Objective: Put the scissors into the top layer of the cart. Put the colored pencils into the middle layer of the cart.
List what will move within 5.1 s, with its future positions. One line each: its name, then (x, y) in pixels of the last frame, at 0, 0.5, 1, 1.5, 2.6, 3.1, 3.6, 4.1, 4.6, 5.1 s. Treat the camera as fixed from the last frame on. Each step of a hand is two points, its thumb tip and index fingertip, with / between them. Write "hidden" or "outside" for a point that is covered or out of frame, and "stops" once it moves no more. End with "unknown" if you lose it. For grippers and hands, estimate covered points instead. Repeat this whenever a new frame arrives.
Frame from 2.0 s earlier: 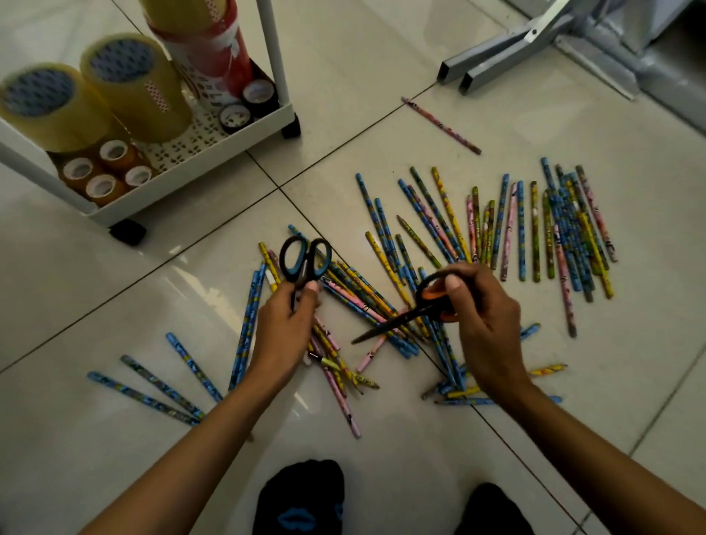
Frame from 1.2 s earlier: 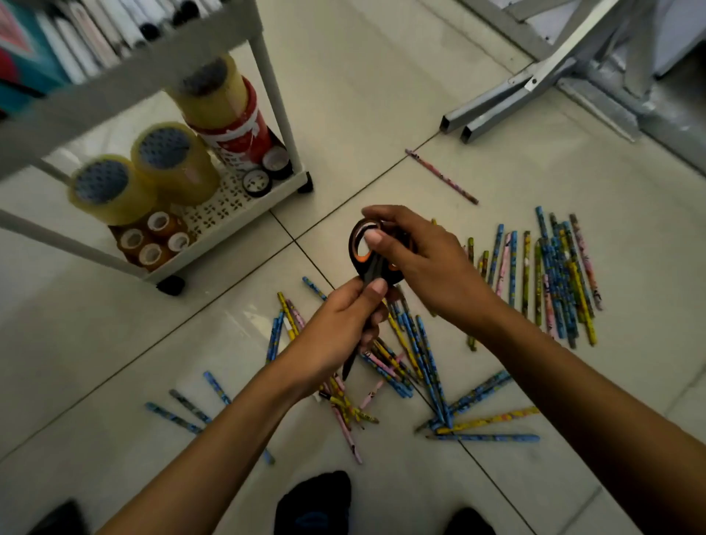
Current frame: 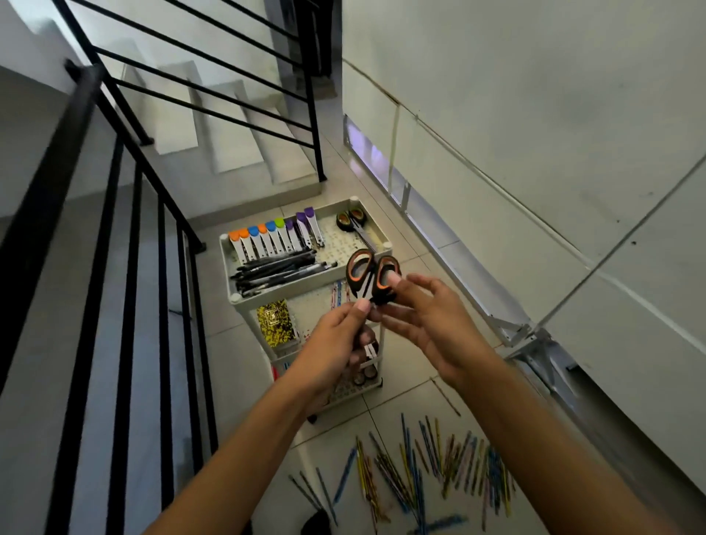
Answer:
black and orange scissors: (367, 293) (320, 232) (334, 189) (342, 199) (337, 235) (337, 241) (339, 237) (338, 240) hidden hidden
left hand: (368, 299)/(386, 321) (313, 252)/(327, 264) (327, 212)/(331, 204) (327, 212)/(318, 215) (296, 214)/(302, 211) (336, 225)/(342, 224) (330, 219)/(333, 216) (317, 300)/(323, 298) (323, 475)/(325, 480) (321, 476)/(307, 484)
right hand: (391, 279)/(395, 276) (331, 232)/(330, 230) (342, 193)/(350, 198) (339, 220)/(348, 171) (333, 249)/(355, 231) (336, 261)/(354, 240) (336, 249)/(358, 227) (360, 306)/(366, 303) (375, 455)/(378, 453) (363, 469)/(374, 465)

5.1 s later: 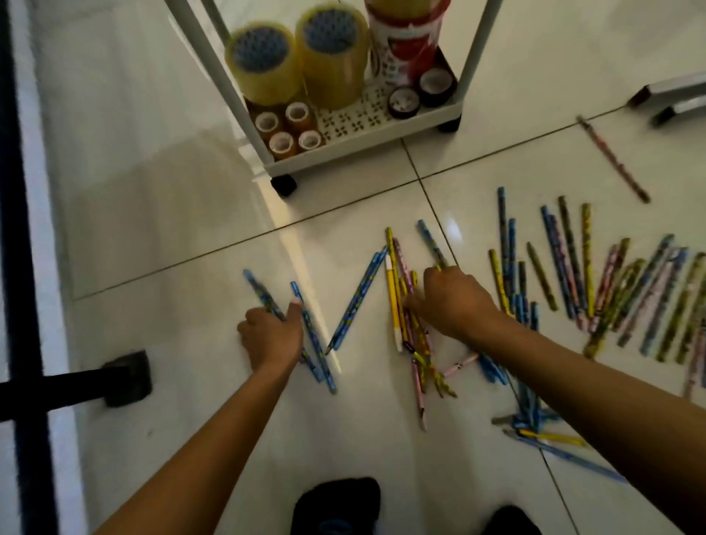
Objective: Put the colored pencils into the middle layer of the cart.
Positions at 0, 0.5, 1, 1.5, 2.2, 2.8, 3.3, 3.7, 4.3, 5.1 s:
bunch of mostly blue and pink pencils: (298, 329) (360, 286) (349, 294) (345, 303) (403, 344) (391, 312) (420, 287) (422, 302) (413, 296) (421, 326)
bunch of mostly yellow pencils: (406, 314) (416, 314) (421, 310) (417, 315) (493, 278) (494, 312) (483, 304) (473, 302) (485, 305) (512, 303)
left hand: (303, 298)/(273, 311) (364, 305)/(354, 291) (355, 296)/(352, 292) (351, 307)/(344, 297) (437, 362)/(404, 345) (406, 316)/(393, 314) (452, 294)/(421, 285) (441, 295)/(423, 282) (430, 276)/(418, 277) (469, 342)/(442, 326)
right hand: (404, 292)/(429, 286) (397, 307)/(420, 288) (407, 298)/(420, 282) (411, 306)/(416, 294) (484, 267)/(482, 271) (471, 317)/(485, 312) (460, 309)/(479, 299) (447, 309)/(480, 293) (484, 310)/(494, 299) (493, 300)/(505, 304)

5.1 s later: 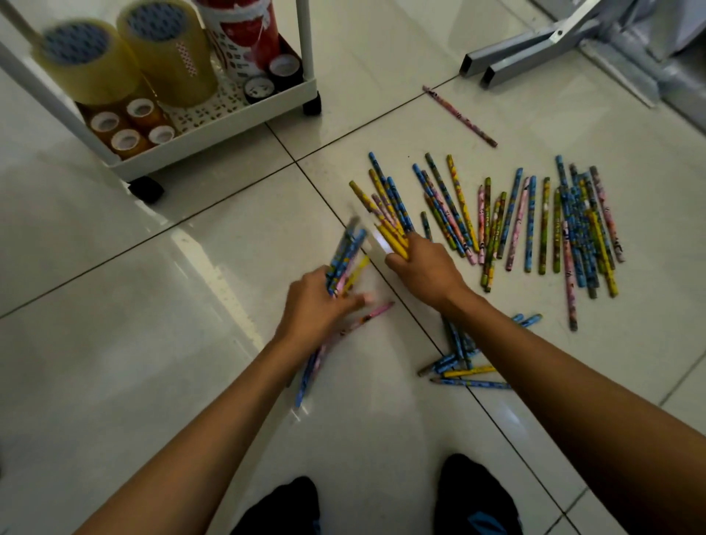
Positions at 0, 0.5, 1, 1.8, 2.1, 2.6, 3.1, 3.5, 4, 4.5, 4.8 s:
bunch of mostly blue and pink pencils: (329, 300) (348, 295) (376, 285) (426, 262) (387, 251) (336, 207) (335, 236) (324, 239) (332, 255) (263, 96) outside
bunch of mostly yellow pencils: (410, 254) (476, 268) (461, 290) (510, 261) (520, 228) (430, 200) (398, 229) (403, 225) (389, 230) (364, 100) outside
left hand: (374, 297)/(347, 292) (369, 289)/(357, 288) (404, 265)/(392, 275) (436, 270)/(420, 262) (400, 238)/(404, 245) (367, 196)/(354, 194) (356, 226)/(345, 226) (348, 226)/(335, 231) (356, 244)/(341, 246) (302, 80)/(298, 100) outside
right hand: (389, 252)/(402, 254) (446, 257)/(452, 266) (438, 289)/(455, 286) (484, 244)/(477, 258) (496, 204)/(485, 220) (393, 192)/(389, 202) (365, 229)/(375, 226) (373, 215)/(385, 209) (363, 227)/(368, 228) (328, 90)/(334, 114) outside

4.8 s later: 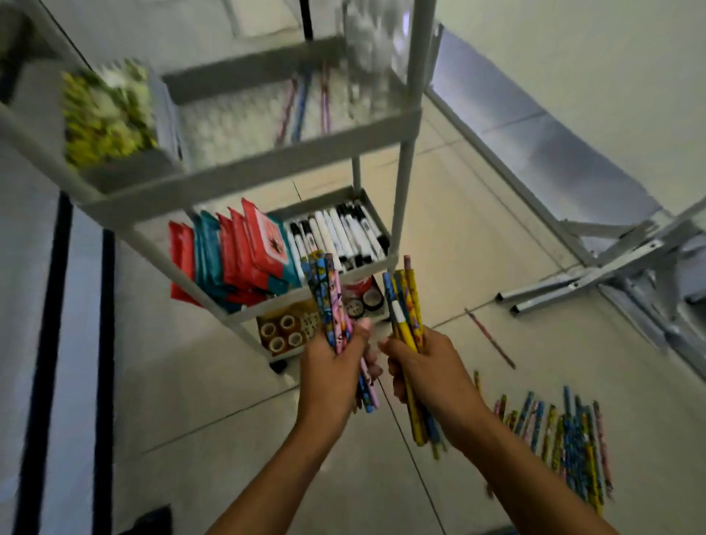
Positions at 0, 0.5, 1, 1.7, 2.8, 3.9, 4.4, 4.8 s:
bunch of mostly blue and pink pencils: (340, 329) (242, 67) (235, 84) (242, 93) (235, 101) (226, 99) (222, 102) (231, 112)
bunch of mostly yellow pencils: (413, 344) (358, 72) (293, 60) (294, 97) (290, 96) (292, 88) (302, 91) (287, 102)
left hand: (365, 320)/(367, 336) (278, 48)/(289, 72) (259, 85)/(248, 111) (233, 87)/(216, 88) (231, 125)/(215, 90) (227, 129)/(231, 116) (222, 130)/(210, 95) (234, 133)/(219, 100)
right hand: (384, 340)/(390, 356) (303, 56)/(303, 75) (269, 60)/(283, 73) (312, 73)/(328, 84) (253, 92)/(266, 88) (219, 95)/(250, 104) (217, 105)/(238, 94) (323, 77)/(329, 81)

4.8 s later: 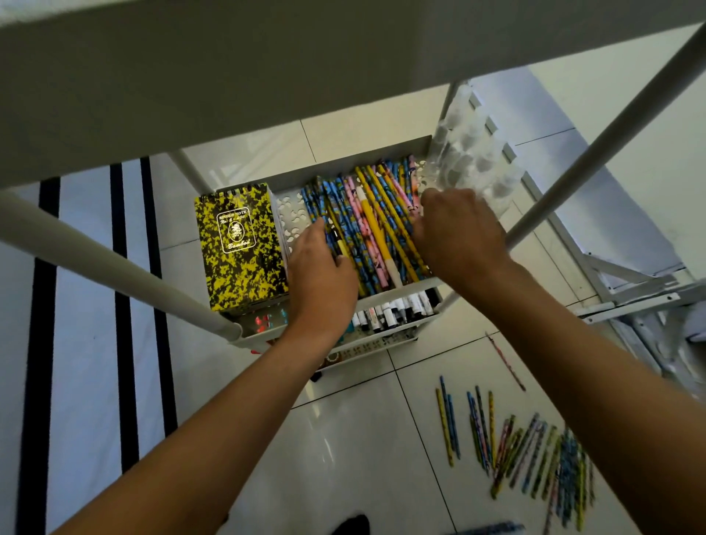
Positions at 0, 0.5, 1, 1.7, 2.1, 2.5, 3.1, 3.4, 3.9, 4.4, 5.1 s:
bunch of mostly blue and pink pencils: (338, 234) (341, 234) (365, 257) hidden hidden hidden hidden hidden hidden hidden hidden
bunch of mostly yellow pencils: (386, 223) (386, 224) (409, 239) hidden hidden hidden hidden hidden hidden hidden hidden
bunch of blue, yellow and pink pencils: (481, 430) (481, 430) (481, 430) (481, 430) (494, 429) (499, 435) (487, 430) (478, 431) (488, 432) (492, 461) (490, 507)
bunch of green, blue and yellow pencils: (524, 452) (524, 452) (524, 452) (524, 452) (528, 464) (521, 463) (515, 468) (519, 468) (537, 485) outside outside
left hand: (339, 253)/(323, 213) (342, 254)/(333, 214) (475, 418)/(493, 414) (473, 416)/(439, 410) (506, 436)/(478, 408) (499, 440)/(490, 416) (483, 426)/(479, 414) (474, 424)/(470, 415) (486, 430)/(478, 418) (494, 461)/(483, 448) (490, 511)/(485, 491)
right hand: (424, 209)/(425, 206) (416, 219)/(414, 207) (598, 429)/(588, 419) (527, 456)/(540, 457) (519, 452)/(547, 455) (509, 447)/(531, 449) (502, 452)/(523, 452) (518, 458)/(523, 454) (530, 465)/(532, 468) outside outside

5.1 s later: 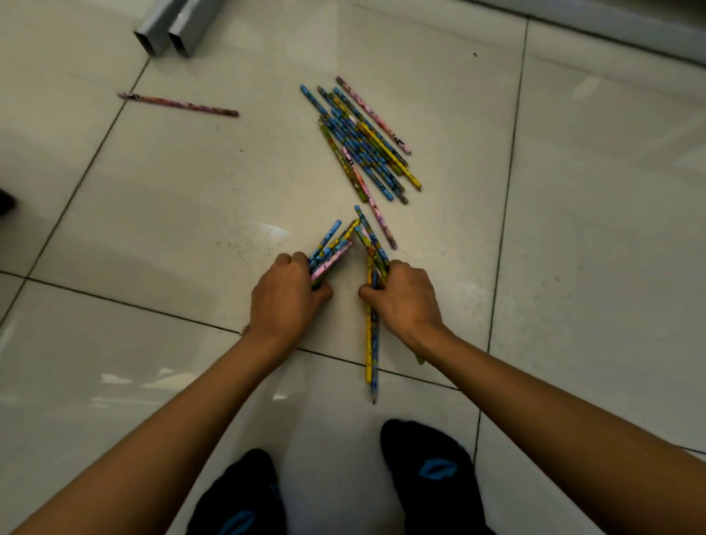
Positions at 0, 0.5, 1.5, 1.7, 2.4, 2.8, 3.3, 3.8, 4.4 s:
bunch of blue, yellow and pink pencils: (308, 276) (292, 275) (326, 152) (334, 143) (343, 150) (328, 160) (315, 165) (260, 142) (221, 80)
bunch of green, blue and yellow pencils: (383, 285) (387, 283) (393, 121) (384, 128) (397, 149) (399, 160) (394, 164) (361, 143) (301, 81)
left hand: (324, 282)/(302, 270) (314, 277)/(294, 263) (346, 129)/(320, 153) (357, 131)/(326, 144) (363, 143)/(322, 127) (349, 153)/(320, 142) (333, 153)/(311, 162) (275, 130)/(267, 129) (249, 81)/(227, 79)
right hand: (362, 286)/(382, 287) (369, 279)/(384, 271) (364, 125)/(391, 120) (361, 134)/(386, 124) (383, 155)/(404, 148) (383, 157)/(402, 152) (376, 158)/(393, 166) (343, 124)/(338, 130) (269, 95)/(281, 93)

